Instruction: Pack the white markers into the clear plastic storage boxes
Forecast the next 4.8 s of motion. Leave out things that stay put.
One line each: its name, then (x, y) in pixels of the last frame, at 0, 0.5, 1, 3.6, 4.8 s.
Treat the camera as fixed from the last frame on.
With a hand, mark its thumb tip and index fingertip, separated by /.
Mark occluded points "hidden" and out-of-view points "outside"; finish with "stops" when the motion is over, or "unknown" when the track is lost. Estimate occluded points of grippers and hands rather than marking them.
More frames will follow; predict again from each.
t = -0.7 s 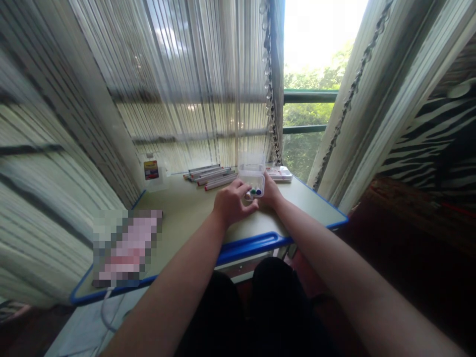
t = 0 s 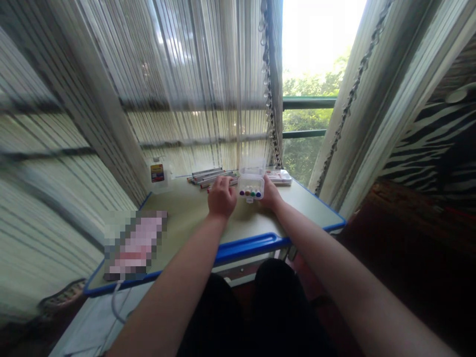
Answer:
white marker with magenta cap: hidden (227, 185) (228, 190) (244, 189) (243, 186)
left hand: (230, 188)/(234, 182) (224, 196)/(221, 191) (223, 196)/(220, 195) (226, 191)/(229, 184) (225, 181)/(223, 180)

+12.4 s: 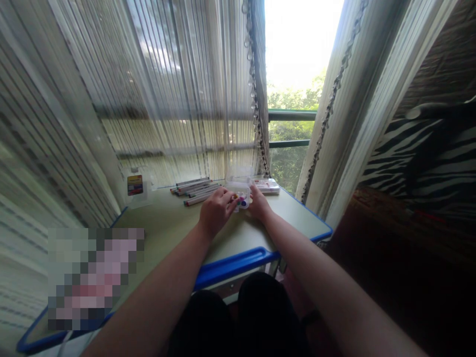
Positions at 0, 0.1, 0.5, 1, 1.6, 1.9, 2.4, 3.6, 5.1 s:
clear plastic storage box: hidden hidden hidden (239, 194) (238, 192) (243, 187) (247, 186) (240, 189) (240, 193)
white marker with yellow cap: (237, 196) (237, 197) (237, 197) (237, 198) (237, 197) (241, 192) (243, 189) (238, 193) hidden
white marker with dark tip: (198, 199) (198, 199) (198, 199) (197, 201) (204, 197) (213, 178) (219, 185) (222, 189) (231, 190)
left hand: (238, 200)/(235, 198) (238, 200)/(236, 198) (232, 197)/(234, 189) (204, 204)/(205, 204) (204, 200)/(204, 199) (206, 188)/(205, 184) (205, 192)/(202, 193) (215, 194)/(214, 190) (226, 193)/(231, 188)

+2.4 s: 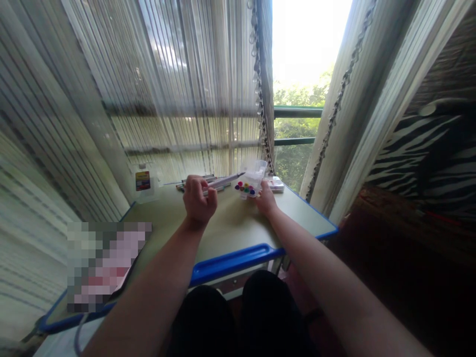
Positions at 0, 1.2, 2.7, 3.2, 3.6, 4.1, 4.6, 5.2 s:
clear plastic storage box: (251, 182) (244, 185) (244, 190) (246, 192) (246, 192) (246, 193) (245, 192) (246, 188)
white marker with dark tip: (224, 180) (227, 185) (236, 186) (239, 191) (240, 192) hidden hidden hidden
white marker with teal cap: hidden hidden (199, 195) (199, 195) (199, 195) (207, 193) (212, 195) (212, 176)
left hand: (210, 187)/(207, 189) (219, 190)/(218, 186) (231, 189)/(236, 184) (237, 196)/(239, 192) (236, 196)/(239, 193) (201, 199)/(202, 193) (204, 200)/(202, 200) (208, 182)/(203, 177)
right hand: (249, 190)/(254, 181) (247, 195)/(250, 183) (244, 199)/(247, 185) (242, 202)/(249, 187) (242, 201)/(249, 186) (243, 198)/(249, 187) (242, 200)/(248, 187) (244, 196)/(251, 185)

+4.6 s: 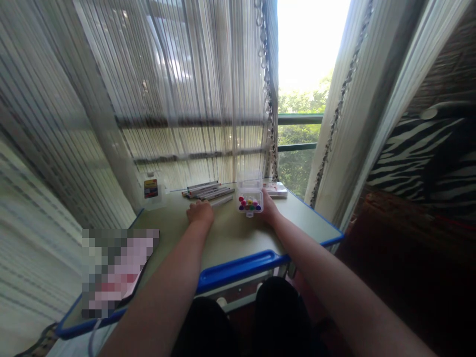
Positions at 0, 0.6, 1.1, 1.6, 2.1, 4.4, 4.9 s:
white marker with teal cap: (217, 201) (218, 184) (226, 192) (233, 193) (240, 201) hidden hidden
white marker with green cap: hidden hidden hidden hidden hidden (211, 186) (224, 190)
left hand: (210, 207)/(208, 206) (215, 189)/(210, 184) (223, 193)/(217, 189) (234, 196)/(226, 190) (245, 201)/(241, 198) (198, 181)/(199, 181) (216, 188)/(215, 187)

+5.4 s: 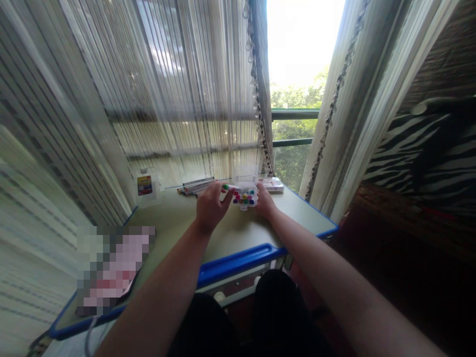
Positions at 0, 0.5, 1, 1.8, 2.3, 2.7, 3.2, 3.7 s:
white marker with green cap: (232, 189) (240, 193) (239, 192) (241, 193) (242, 191) stops
white marker: hidden hidden hidden hidden hidden hidden (214, 190) (219, 200)
left hand: (233, 190)/(228, 188) (241, 197)/(240, 190) (238, 197)/(240, 189) (226, 195)/(232, 189) (229, 199)/(241, 190) (215, 197)/(223, 185) (210, 194)/(210, 192) (211, 196)/(212, 198)

